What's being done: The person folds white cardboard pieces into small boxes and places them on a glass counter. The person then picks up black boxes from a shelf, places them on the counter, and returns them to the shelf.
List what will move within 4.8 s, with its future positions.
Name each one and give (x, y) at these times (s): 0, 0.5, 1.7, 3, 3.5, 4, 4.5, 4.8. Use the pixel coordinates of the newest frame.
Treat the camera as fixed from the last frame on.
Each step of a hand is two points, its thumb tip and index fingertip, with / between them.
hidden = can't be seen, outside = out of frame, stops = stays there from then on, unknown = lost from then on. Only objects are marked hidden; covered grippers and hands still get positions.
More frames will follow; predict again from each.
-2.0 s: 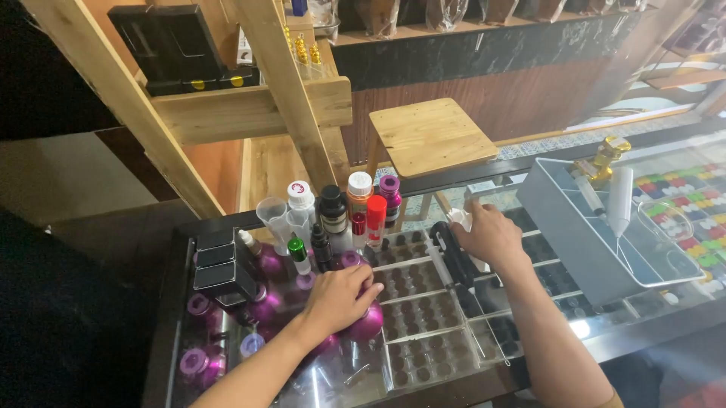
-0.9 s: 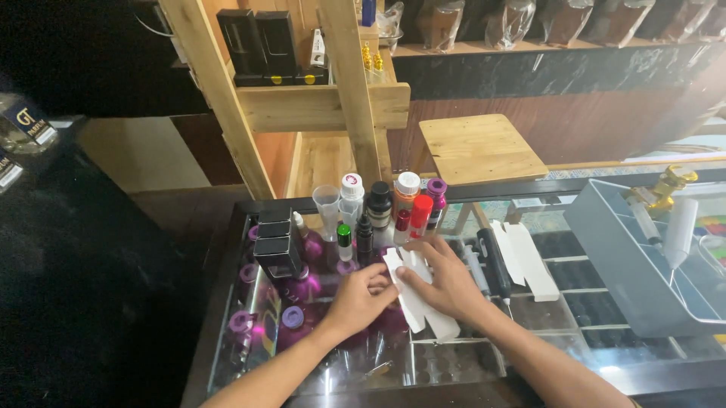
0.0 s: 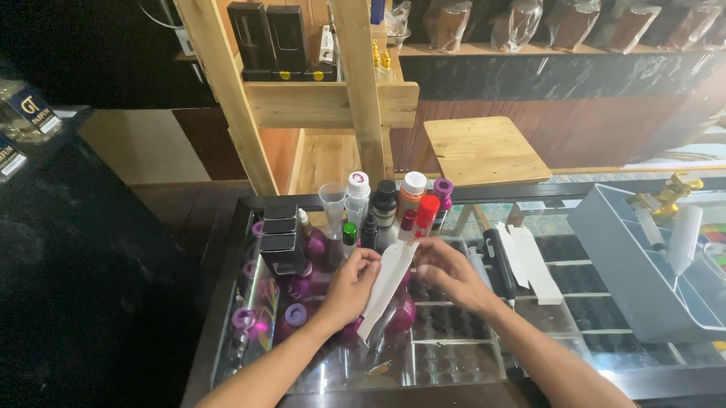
white cardboard box: (387, 286) (380, 287) (379, 285) (391, 278) (392, 268) (389, 268) (388, 271) (386, 274)
left hand: (375, 263)/(380, 260) (385, 269)/(403, 269) (381, 279)/(397, 261) (397, 287)/(402, 254) (390, 287)/(403, 251) (391, 284)/(396, 251) stops
right hand: (418, 269)/(407, 248) (403, 271)/(408, 244) (404, 271)/(413, 260) (407, 274)/(417, 258) (408, 276)/(419, 267) (409, 272)/(417, 261) (404, 276)/(404, 265) (405, 278)/(404, 270)

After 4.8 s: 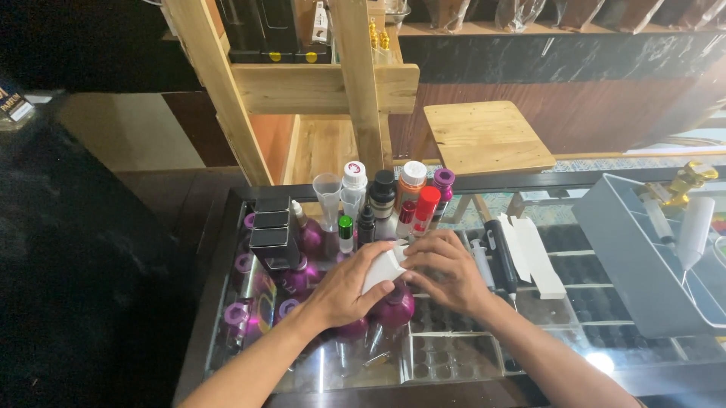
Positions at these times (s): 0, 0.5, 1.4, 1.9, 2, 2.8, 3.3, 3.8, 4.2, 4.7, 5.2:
white cardboard box: (382, 270) (384, 270) (384, 265) (380, 267) (381, 267) (380, 271) (380, 272) (379, 271) (382, 269) (382, 260) (392, 256)
left hand: (392, 285)/(391, 246) (396, 292)/(393, 243) (397, 287)/(392, 243) (396, 286)/(391, 242) (396, 286)/(391, 243) (395, 288)/(390, 251) (396, 289)/(392, 248) (395, 291)/(389, 247) (395, 292)/(384, 244) (386, 274)/(369, 235) (390, 277)/(382, 241)
right hand: (402, 274)/(401, 265) (408, 263)/(401, 254) (408, 274)/(415, 235) (403, 268)/(398, 254) (404, 269)/(398, 256) (404, 268)/(399, 263) (404, 270)/(399, 264) (405, 271)/(397, 266) (401, 281)/(401, 265) (393, 292)/(399, 235) (404, 272)/(413, 238)

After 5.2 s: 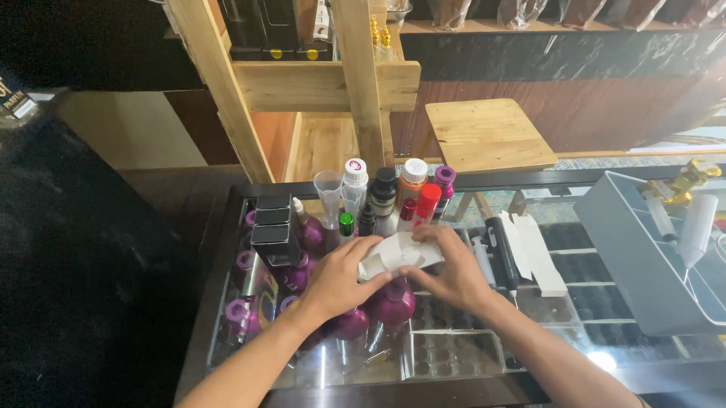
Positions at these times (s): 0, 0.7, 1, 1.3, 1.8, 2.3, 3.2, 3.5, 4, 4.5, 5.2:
white cardboard box: (392, 255) (386, 263) (386, 267) (385, 268) (386, 266) (386, 266) (382, 259) (392, 258) (396, 264) stops
small vial with metallic red cap: (407, 214) (407, 214) (407, 214) (407, 214) (407, 214) (407, 214) (428, 229) (413, 242) (392, 265) (396, 271) hidden
left hand: (391, 275)/(383, 239) (386, 282)/(381, 247) (384, 287)/(379, 250) (388, 290)/(379, 253) (395, 279)/(385, 253) (394, 278)/(386, 255) (387, 272)/(376, 248) (397, 281)/(391, 236) (396, 292)/(386, 246) (401, 294)/(387, 254) (392, 276)/(378, 258)
right hand: (404, 271)/(414, 237) (406, 280)/(400, 240) (404, 282)/(400, 241) (432, 237)/(444, 201) (431, 231)/(449, 209) (424, 229)/(441, 186) (444, 224)/(458, 202) (413, 252)/(426, 229) (425, 256)/(415, 229) (421, 249)/(407, 228) (411, 267)/(404, 253)

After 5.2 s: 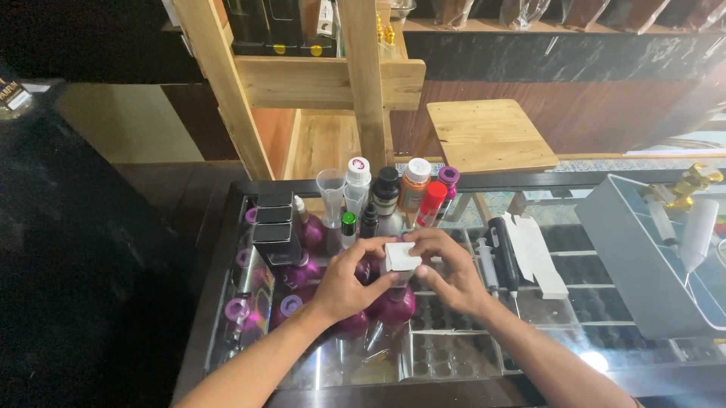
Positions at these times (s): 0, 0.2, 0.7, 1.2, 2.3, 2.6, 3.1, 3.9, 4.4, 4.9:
white cardboard box: (402, 263) (400, 262) (398, 261) (398, 252) (405, 226) stops
white cardboard box: (534, 255) (534, 255) (534, 255) (534, 255) (534, 255) (534, 255) (534, 255) (539, 249) (567, 243) (427, 245)
left hand: (396, 277)/(382, 258) (400, 272)/(388, 248) (399, 272)/(396, 267) (396, 267)/(396, 264) (390, 277)/(386, 280) (390, 279)/(388, 281) (420, 288)/(418, 284) (518, 282)/(527, 260) (551, 258)/(554, 258) (405, 264)/(404, 249)
right hand: (416, 268)/(409, 254) (410, 264)/(408, 254) (400, 278)/(401, 265) (405, 269)/(407, 260) (411, 251)/(431, 220) (440, 247)/(449, 254) (425, 251)/(445, 250) (401, 262)/(420, 249) (404, 257)/(419, 244) (424, 254)/(420, 238)

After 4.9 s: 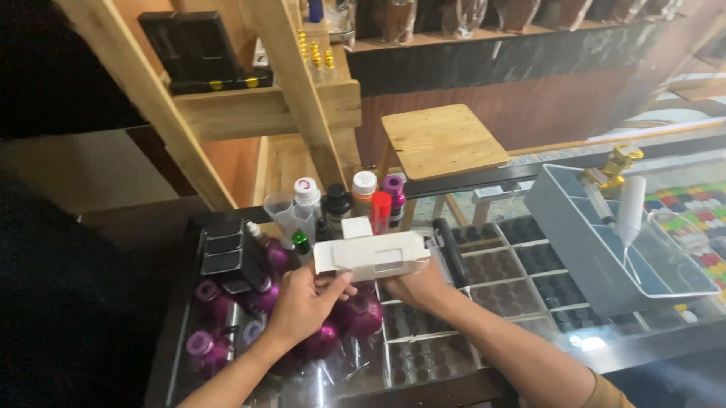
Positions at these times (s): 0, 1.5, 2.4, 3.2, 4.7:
white cardboard box: (370, 256) (334, 298) (331, 293) (321, 289) (317, 293)
left hand: (350, 278)/(351, 262) (320, 297)/(323, 287) (322, 311)/(338, 279) (323, 314)/(323, 266) (319, 308)/(327, 276)
right hand: (377, 265)/(372, 249) (348, 291)/(355, 296) (351, 284)/(346, 262) (343, 294)/(350, 285) (347, 295)/(344, 290)

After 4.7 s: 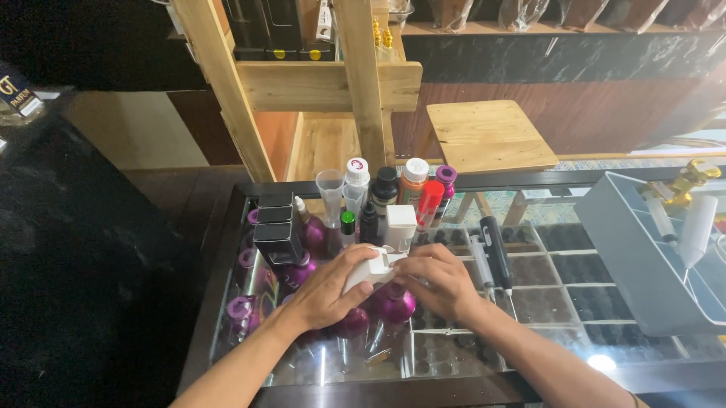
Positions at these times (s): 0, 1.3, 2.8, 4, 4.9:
left hand: (369, 285)/(377, 255) (376, 292)/(382, 263) (375, 288)/(379, 248) (381, 299)/(382, 257) (387, 301)/(371, 256)
right hand: (397, 276)/(396, 271) (394, 276)/(388, 269) (399, 279)/(408, 258) (388, 286)/(384, 281) (389, 293)/(382, 267)

